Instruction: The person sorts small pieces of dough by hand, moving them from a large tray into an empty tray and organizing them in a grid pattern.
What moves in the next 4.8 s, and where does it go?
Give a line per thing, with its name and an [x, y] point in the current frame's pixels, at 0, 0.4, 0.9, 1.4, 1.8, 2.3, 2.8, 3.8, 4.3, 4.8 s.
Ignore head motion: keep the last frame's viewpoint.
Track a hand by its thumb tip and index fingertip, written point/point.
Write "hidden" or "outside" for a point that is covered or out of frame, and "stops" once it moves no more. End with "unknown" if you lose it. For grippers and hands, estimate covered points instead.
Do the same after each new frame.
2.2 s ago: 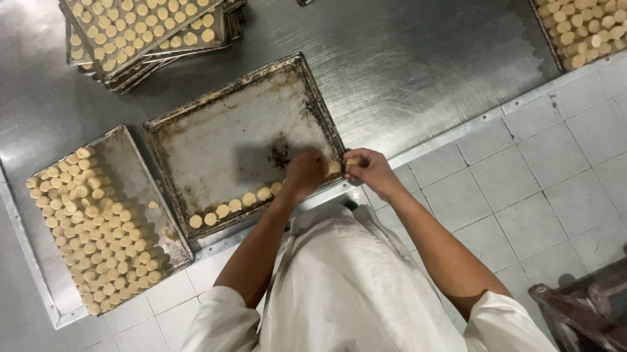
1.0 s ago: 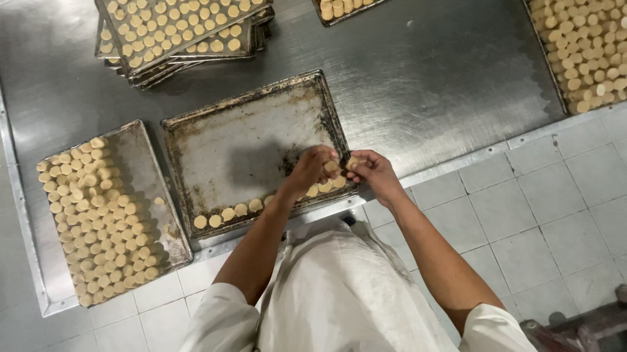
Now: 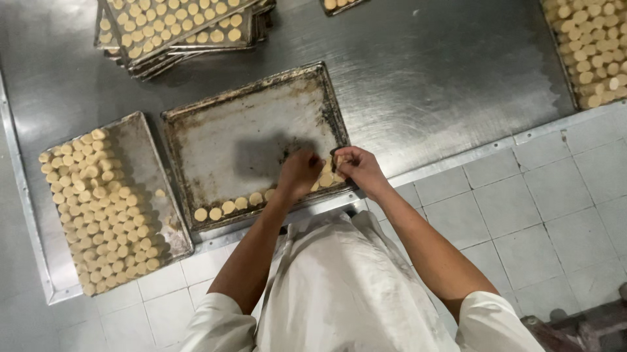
stack of dough discs: [342, 161] [344, 163] [343, 162] [322, 169] [332, 168] [321, 169] [309, 174] [285, 180] hidden hidden
left hand: [322, 163]/[315, 165] [326, 167]/[326, 163] [310, 164]/[308, 163] [315, 171]/[314, 172] [307, 170]/[300, 173] [315, 173]/[311, 174] [306, 175]/[301, 178] [260, 204]/[257, 209] [258, 234]/[259, 237] [210, 280]/[211, 280]
right hand: [340, 166]/[337, 157] [348, 164]/[346, 158] [345, 165]/[342, 157] [325, 172]/[327, 170] [335, 165]/[336, 166] [328, 167]/[326, 170] [313, 172]/[312, 177] [289, 177]/[290, 179] [269, 168]/[265, 165] [205, 185]/[189, 167]

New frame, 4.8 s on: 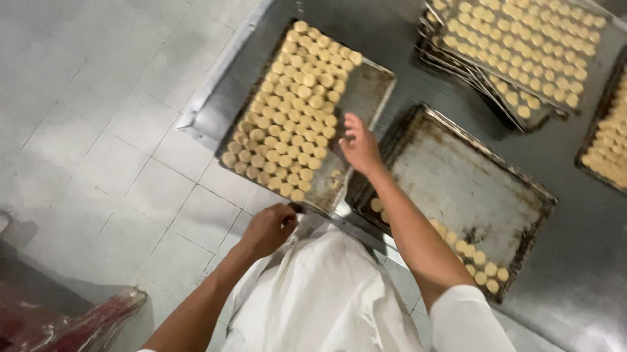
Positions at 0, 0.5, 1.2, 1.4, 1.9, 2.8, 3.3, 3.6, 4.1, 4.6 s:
stack of dough discs: hidden [356, 115] [340, 134] [352, 143] [394, 201] [414, 208] [407, 208] [406, 203] [389, 191] [397, 187]
left hand: [295, 221]/[293, 220] [266, 210]/[264, 208] [282, 183]/[280, 180] [328, 148]/[328, 140] [381, 193]/[381, 191] [415, 202]/[411, 198] [407, 202]/[404, 200] [390, 195]/[382, 191] [387, 184]/[384, 182] [378, 172]/[371, 169]
right hand: [342, 138]/[346, 113] [353, 119]/[358, 106] [334, 134]/[333, 123] [348, 148]/[344, 133] [400, 203]/[398, 194] [416, 209]/[417, 201] [408, 207]/[408, 199] [402, 202]/[403, 194] [389, 190]/[388, 180] [393, 184]/[394, 177]

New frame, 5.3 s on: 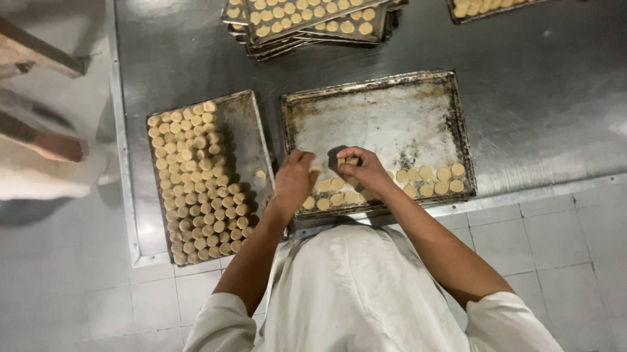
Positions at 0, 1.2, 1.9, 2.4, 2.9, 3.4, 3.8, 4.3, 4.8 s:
stack of dough discs: [348, 162] [354, 167] [375, 165] [393, 156] [410, 157] [421, 157] [440, 146] [453, 153] [454, 152]
left hand: [316, 174]/[315, 159] [345, 165]/[339, 166] [363, 170]/[359, 169] [378, 160]/[376, 155] [402, 157]/[397, 158] [404, 157]/[401, 158] [411, 155]/[403, 155] [433, 147]/[423, 148] [447, 148]/[442, 151]
right hand: [342, 166]/[339, 157] [352, 166]/[355, 166] [369, 167]/[369, 167] [393, 162]/[388, 151] [409, 160]/[404, 152] [415, 158]/[414, 160] [432, 153]/[428, 137] [450, 156]/[446, 146] [455, 156]/[453, 160]

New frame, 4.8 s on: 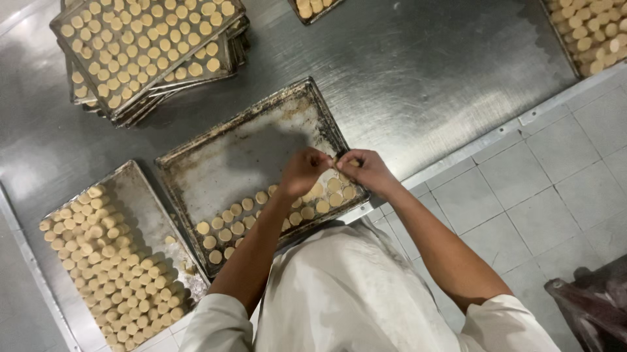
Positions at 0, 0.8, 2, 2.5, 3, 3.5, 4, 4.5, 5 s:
stack of dough discs: [340, 163] [343, 144] [324, 154] [310, 160] [288, 171] [242, 195] hidden hidden hidden
left hand: [328, 163]/[327, 166] [333, 147]/[330, 149] [309, 156]/[307, 160] [300, 166]/[298, 167] [281, 174]/[280, 177] [252, 197]/[247, 201] [183, 255]/[181, 252] [156, 334]/[158, 333] [166, 344]/[165, 343]
right hand: [341, 167]/[342, 170] [344, 151]/[340, 138] [327, 156]/[331, 151] [311, 163]/[313, 166] [294, 170]/[293, 172] [259, 202]/[253, 194] outside [180, 256]/[156, 248] [184, 261]/[174, 256]

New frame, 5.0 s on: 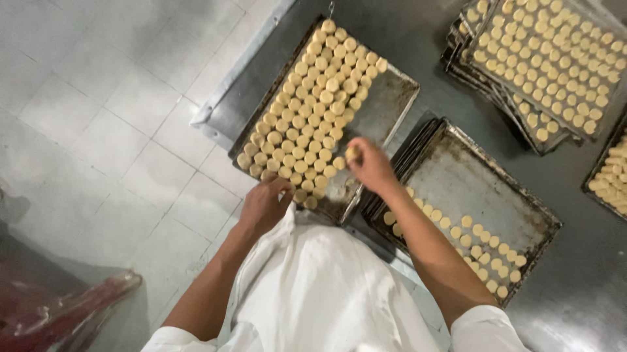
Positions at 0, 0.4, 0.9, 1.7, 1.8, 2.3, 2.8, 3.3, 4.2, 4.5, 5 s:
stack of dough discs: [352, 154] [359, 162] [414, 182] [492, 239] [479, 236] [459, 228] [445, 216] [443, 212] [435, 192] [434, 192] [450, 205]
left hand: [288, 195]/[287, 193] [307, 191]/[305, 191] [412, 183]/[410, 179] [452, 220]/[449, 220] [454, 214]/[447, 210] [443, 210]/[440, 207] [429, 197]/[422, 196] [442, 209]/[439, 208] [424, 176]/[422, 174] [436, 185]/[432, 181] [437, 186]/[428, 181]
right hand: [351, 164]/[351, 152] [354, 169]/[359, 161] [411, 182]/[411, 176] [492, 240]/[494, 231] [476, 237]/[480, 229] [460, 229]/[460, 224] [444, 217]/[447, 218] [444, 215]/[443, 206] [433, 194]/[435, 184] [434, 195]/[434, 186] [450, 205]/[457, 206]

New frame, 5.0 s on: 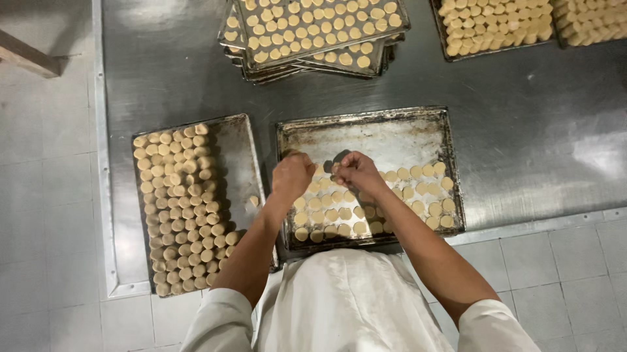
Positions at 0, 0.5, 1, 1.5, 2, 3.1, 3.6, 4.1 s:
stack of dough discs: [338, 169] [344, 168] [350, 168] [361, 167] [352, 149] [391, 147] [386, 152] [401, 156]
left hand: [315, 166]/[307, 168] [334, 166]/[327, 168] [345, 168]/[343, 168] [355, 171]/[352, 167] [346, 150]/[340, 154] [334, 150]/[331, 150] [380, 153]/[376, 151] [397, 155]/[393, 156]
right hand: [337, 169]/[344, 165] [346, 169]/[347, 169] [350, 170]/[349, 170] [362, 154]/[359, 155] [354, 146]/[352, 150] [396, 147]/[397, 148] [385, 155]/[385, 157] [400, 159]/[399, 161]

